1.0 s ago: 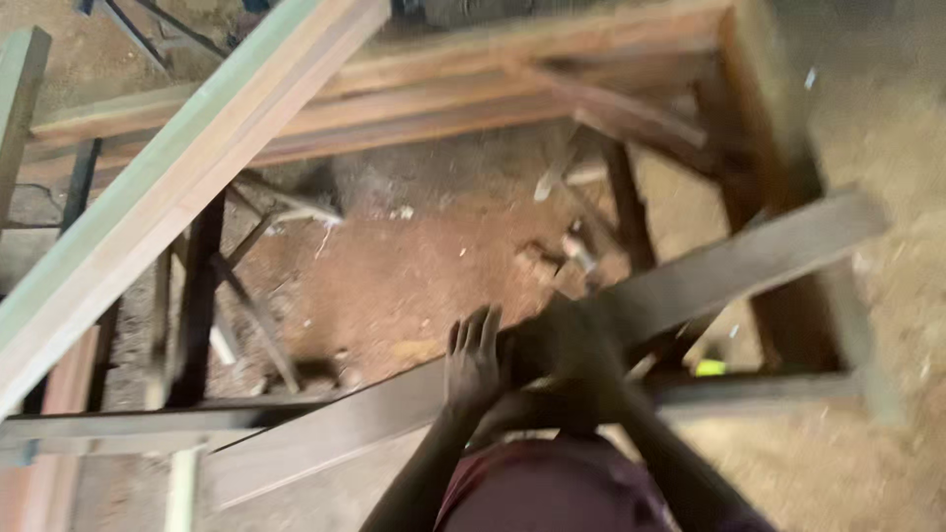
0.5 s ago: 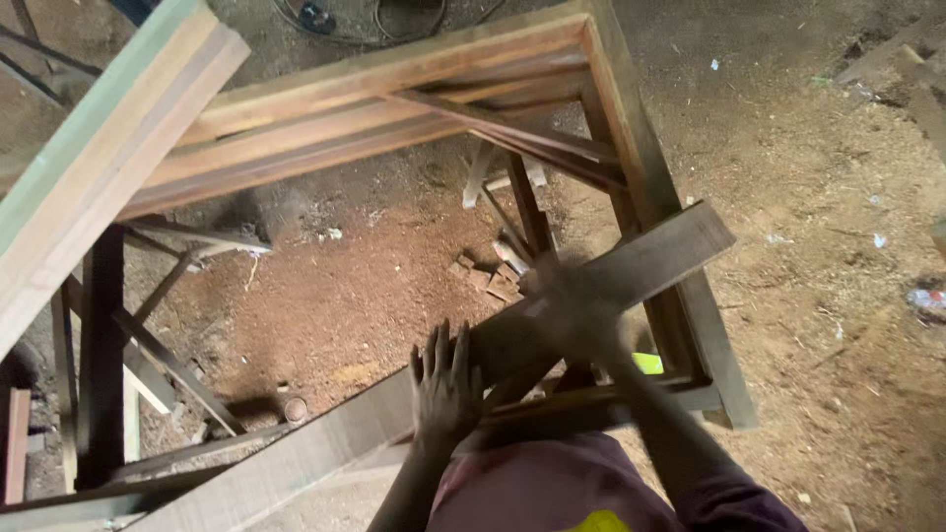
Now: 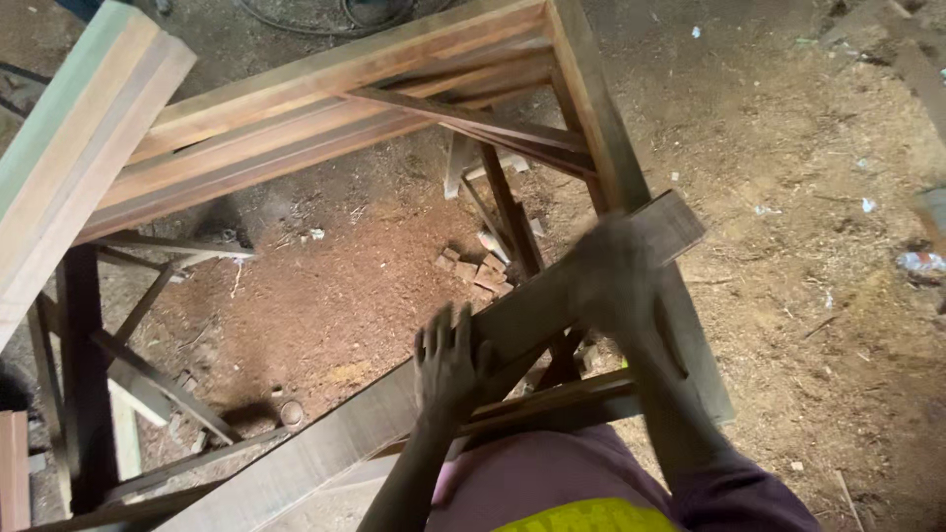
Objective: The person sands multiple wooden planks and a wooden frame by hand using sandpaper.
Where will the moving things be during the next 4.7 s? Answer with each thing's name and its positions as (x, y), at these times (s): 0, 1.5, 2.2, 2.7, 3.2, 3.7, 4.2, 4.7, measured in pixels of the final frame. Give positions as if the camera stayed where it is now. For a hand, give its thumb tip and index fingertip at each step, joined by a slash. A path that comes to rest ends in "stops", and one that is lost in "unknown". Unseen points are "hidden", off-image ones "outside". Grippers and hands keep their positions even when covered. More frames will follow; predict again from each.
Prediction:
long flat brown wooden plank: (421, 392) (426, 380) (398, 374) (389, 366) (388, 362) (369, 373) (360, 382) (358, 384)
small piece of sandpaper: (615, 259) (594, 265) (498, 301) (463, 313) (448, 325) (405, 345) (429, 333) (416, 345)
left hand: (489, 342)/(464, 305) (561, 325)/(546, 278) (482, 362)/(455, 318) (450, 368)/(396, 318) (413, 394)/(349, 346) (368, 421)/(309, 362) (354, 427)/(291, 371) (358, 433)/(298, 371)
right hand: (557, 286)/(574, 246) (577, 286)/(582, 240) (478, 333)/(473, 287) (449, 356)/(432, 309) (434, 362)/(414, 324) (389, 372)/(381, 319) (379, 361)/(384, 314) (381, 365)/(387, 328)

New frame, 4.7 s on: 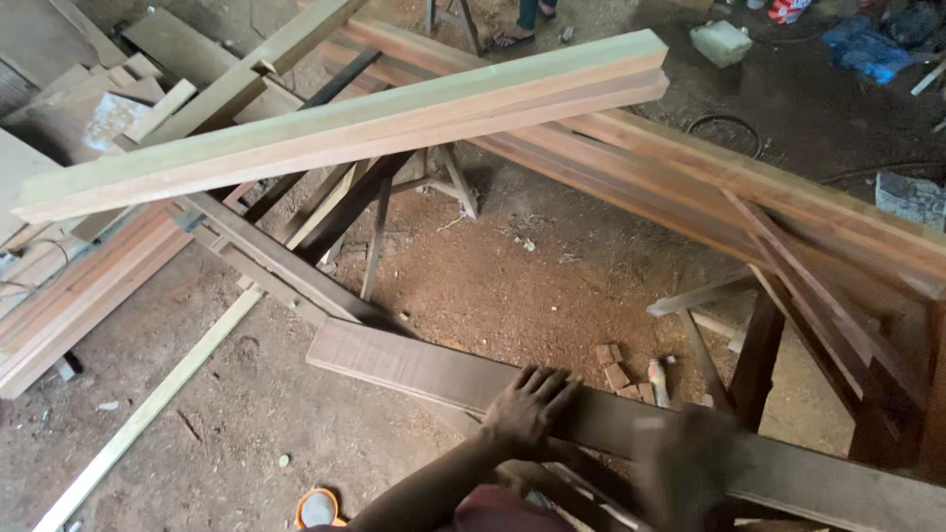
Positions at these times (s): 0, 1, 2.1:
long flat brown wooden plank: (613, 424) (628, 432) (578, 409)
small piece of sandpaper: (692, 446) (591, 411) (747, 444)
left hand: (577, 455)/(575, 372) (555, 417)/(545, 357) (527, 399)/(510, 355)
right hand: (641, 429)/(676, 411) (541, 439)/(572, 394) (686, 400)/(695, 415)

